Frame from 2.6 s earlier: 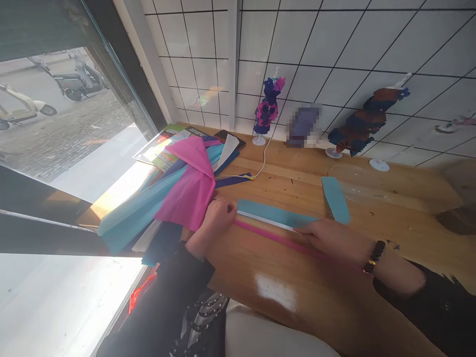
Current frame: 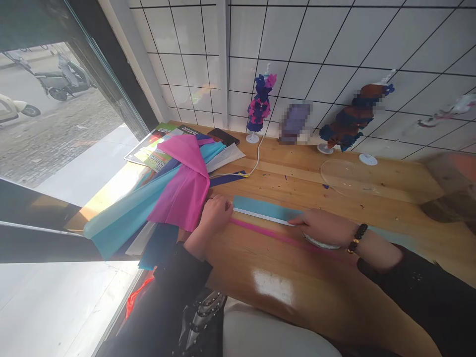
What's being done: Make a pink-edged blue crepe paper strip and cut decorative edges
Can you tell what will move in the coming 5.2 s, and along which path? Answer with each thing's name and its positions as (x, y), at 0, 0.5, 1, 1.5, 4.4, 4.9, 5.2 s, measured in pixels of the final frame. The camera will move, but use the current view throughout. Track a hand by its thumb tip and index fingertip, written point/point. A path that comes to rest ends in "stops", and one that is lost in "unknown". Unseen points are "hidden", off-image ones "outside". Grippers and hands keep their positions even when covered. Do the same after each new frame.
light blue crepe paper strip: (299, 214) (295, 214) (297, 214) (316, 219) stops
white double-sided tape roll: (321, 242) (330, 242) (339, 241) (348, 241) hidden hidden hidden
left hand: (230, 205)/(228, 210) (233, 205)/(234, 200) (266, 216)/(257, 214) (273, 216)/(257, 211) stops

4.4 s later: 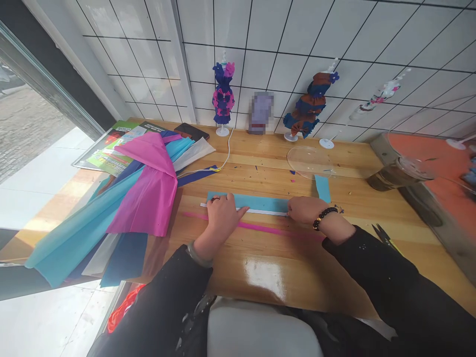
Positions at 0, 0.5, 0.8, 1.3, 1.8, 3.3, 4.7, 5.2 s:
white double-sided tape roll: hidden hidden hidden hidden hidden (359, 251) (358, 262) (358, 262)
left hand: (247, 208)/(231, 204) (247, 208)/(231, 204) (246, 208)/(230, 204) (235, 205)/(229, 203) (287, 229)/(285, 214) (288, 237)/(282, 213) (288, 240)/(282, 214) unknown

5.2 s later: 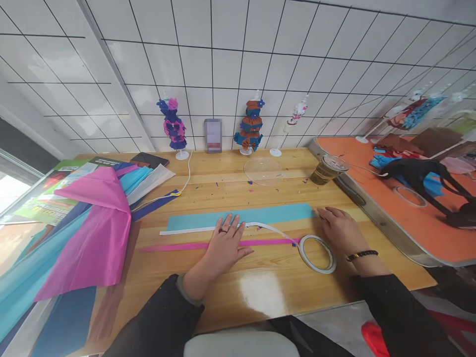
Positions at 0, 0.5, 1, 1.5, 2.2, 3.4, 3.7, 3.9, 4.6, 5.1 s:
white double-sided tape roll: (317, 254) (314, 251) (327, 232) (322, 215) (328, 225) (328, 228) (327, 227) (327, 228) (322, 225) (320, 224)
right hand: (324, 219)/(318, 212) (302, 261)/(314, 267) (322, 239)/(329, 242) (311, 215)/(321, 218) (310, 215)/(312, 218) (307, 219)/(311, 218) (306, 218)/(310, 217) (306, 219)/(310, 218) (303, 218)/(304, 213) (303, 218)/(305, 214)

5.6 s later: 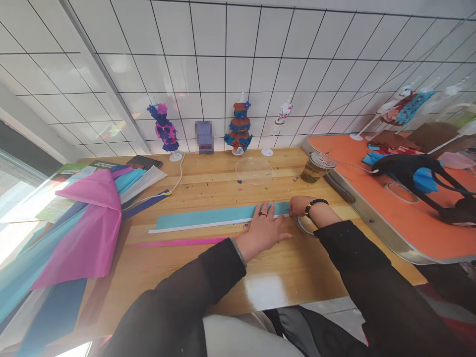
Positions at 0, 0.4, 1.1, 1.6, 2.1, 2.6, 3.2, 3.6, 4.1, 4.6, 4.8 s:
light blue crepe paper strip: (229, 213) (230, 214) (225, 216) (226, 216) (222, 213) (208, 209) (201, 217) (196, 217) stops
white double-sided tape roll: (308, 223) (308, 223) (310, 226) (310, 226) (309, 227) (303, 229) (293, 230) (287, 230) (280, 230) stops
left hand: (294, 237)/(283, 216) (209, 217)/(205, 204) (154, 225)/(151, 230) (151, 234)/(146, 241) (145, 227)/(143, 228) (108, 222)/(107, 211) (134, 219)/(133, 211) (227, 237)/(220, 219) (227, 243)/(226, 222) (262, 241)/(257, 219) (263, 243)/(260, 221)

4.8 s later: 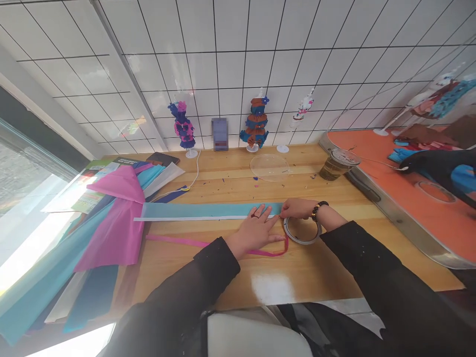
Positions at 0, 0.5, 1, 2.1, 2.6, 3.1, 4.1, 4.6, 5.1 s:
white double-sided tape roll: (302, 229) (305, 230) (315, 228) (324, 226) (321, 228) (320, 227) (320, 229) stops
right hand: (281, 217)/(286, 221) (283, 216)/(292, 224) (290, 215)/(303, 222) (300, 214)/(306, 218) (297, 215)/(306, 220) (297, 215)/(308, 219) (291, 215)/(308, 220) unknown

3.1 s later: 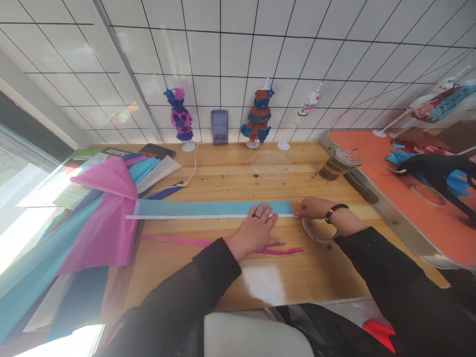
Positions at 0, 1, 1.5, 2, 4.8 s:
light blue crepe paper strip: (215, 208) (215, 208) (215, 208) (217, 209) (244, 211)
left hand: (286, 243)/(278, 215) (287, 244)/(278, 215) (286, 244)/(278, 215) (271, 239)/(263, 214) (162, 222)/(162, 226)

